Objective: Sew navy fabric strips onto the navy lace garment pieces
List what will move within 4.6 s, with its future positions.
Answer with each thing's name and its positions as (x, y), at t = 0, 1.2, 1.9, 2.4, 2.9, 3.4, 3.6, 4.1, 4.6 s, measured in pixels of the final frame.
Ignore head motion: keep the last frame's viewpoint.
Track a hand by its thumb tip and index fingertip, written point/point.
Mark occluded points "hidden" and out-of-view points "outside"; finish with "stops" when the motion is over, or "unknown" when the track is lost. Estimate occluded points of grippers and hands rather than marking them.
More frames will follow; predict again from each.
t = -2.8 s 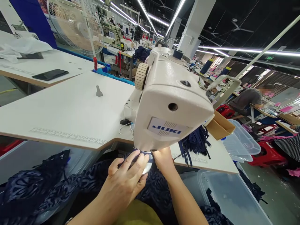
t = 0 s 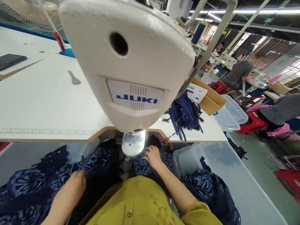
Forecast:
navy lace garment piece: (149, 164) (159, 162) hidden hidden hidden hidden hidden hidden hidden
navy lace garment piece: hidden (120, 171) (140, 161) (141, 162) (140, 162) (140, 164) (139, 163) (143, 162) (147, 159)
right hand: (142, 154)/(143, 155) (132, 175)/(128, 165) (145, 139)/(147, 139) (144, 136)/(139, 140) (144, 134)/(144, 141) (144, 134)/(145, 142) (144, 134)/(145, 142) (147, 141)/(148, 144) (162, 146)/(159, 148)

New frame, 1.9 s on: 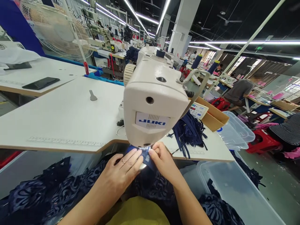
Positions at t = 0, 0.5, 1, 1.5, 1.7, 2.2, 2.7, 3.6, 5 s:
navy lace garment piece: (146, 175) (147, 176) (146, 176) (146, 177) (146, 177) (149, 176) (153, 173) (146, 185) (143, 173)
left hand: (137, 169)/(145, 158) (133, 169)/(142, 157) (136, 170)/(142, 156) (136, 169)/(142, 155) (137, 169)/(141, 155) (138, 166)/(142, 154) (120, 169)/(126, 166) (130, 176)/(145, 164) (121, 171)/(136, 157)
right hand: (151, 153)/(153, 153) (150, 150)/(146, 153) (151, 148)/(150, 155) (150, 148)/(150, 156) (150, 148)/(151, 156) (152, 155)/(153, 158) (167, 161)/(164, 163) (147, 151)/(149, 155) (149, 145)/(148, 146)

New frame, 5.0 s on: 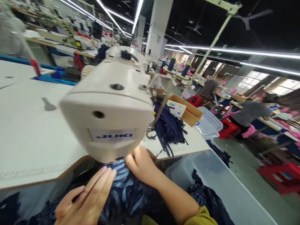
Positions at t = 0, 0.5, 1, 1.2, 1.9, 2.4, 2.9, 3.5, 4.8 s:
navy lace garment piece: (123, 191) (122, 190) (122, 189) (122, 188) (120, 195) (127, 184) (126, 186) (130, 190) (134, 189)
navy strap with slider: hidden hidden hidden hidden (133, 164) (134, 155) (135, 152) (130, 160) hidden
right hand: (129, 155)/(128, 157) (161, 139)/(159, 139) (166, 133)/(165, 135) (166, 131)/(164, 134) (134, 156)/(139, 160) (128, 160)/(131, 155) (130, 161)/(130, 160) (130, 160)/(130, 159) (129, 154)/(123, 155)

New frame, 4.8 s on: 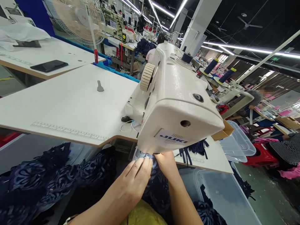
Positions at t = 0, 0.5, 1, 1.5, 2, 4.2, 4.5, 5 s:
navy lace garment piece: (155, 181) (157, 181) (158, 181) (156, 180) (155, 182) hidden hidden (75, 182)
left hand: (145, 175)/(152, 163) (147, 172)/(152, 160) stops
right hand: (154, 148)/(149, 147) (153, 145)/(147, 139) (153, 144)/(148, 136) (153, 147)/(147, 142) (151, 146)/(146, 142) unknown

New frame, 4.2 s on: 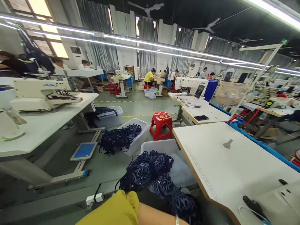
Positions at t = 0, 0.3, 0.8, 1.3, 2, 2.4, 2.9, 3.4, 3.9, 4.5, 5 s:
navy lace garment piece: hidden hidden (203, 208) outside outside outside outside outside outside outside outside

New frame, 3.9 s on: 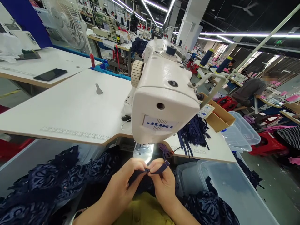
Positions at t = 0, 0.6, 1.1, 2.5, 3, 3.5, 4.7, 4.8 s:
navy lace garment piece: (142, 181) (141, 181) (139, 168) (152, 169) (147, 177) (147, 179) (153, 171) (153, 171)
navy strap with slider: (162, 167) (158, 160) (151, 150) (153, 149) (160, 158) (161, 164) hidden hidden
left hand: (142, 173)/(145, 173) (143, 173)/(139, 173) (137, 166)/(132, 152) (141, 167)/(149, 161) (147, 166)/(146, 164) (144, 168)/(150, 165) (143, 163)/(151, 154) (144, 162)/(151, 152)
right hand: (151, 171)/(150, 175) (149, 168)/(147, 167) (148, 157)/(148, 154) (152, 152)/(154, 156) (152, 166)/(151, 166) (151, 168)/(151, 169) (153, 142)/(152, 142) (153, 141)/(151, 142)

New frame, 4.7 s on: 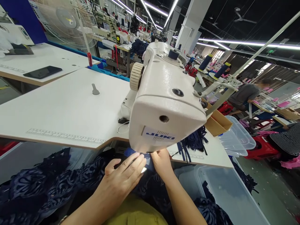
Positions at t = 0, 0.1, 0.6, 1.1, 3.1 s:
left hand: (139, 172)/(149, 162) (140, 171)/(149, 160) (142, 170)/(148, 160) (141, 170)/(149, 160) (131, 187)/(137, 172)
right hand: (151, 147)/(149, 148) (151, 146)/(148, 148) (149, 146)/(145, 147) (149, 145)/(144, 145) (163, 162)/(156, 173)

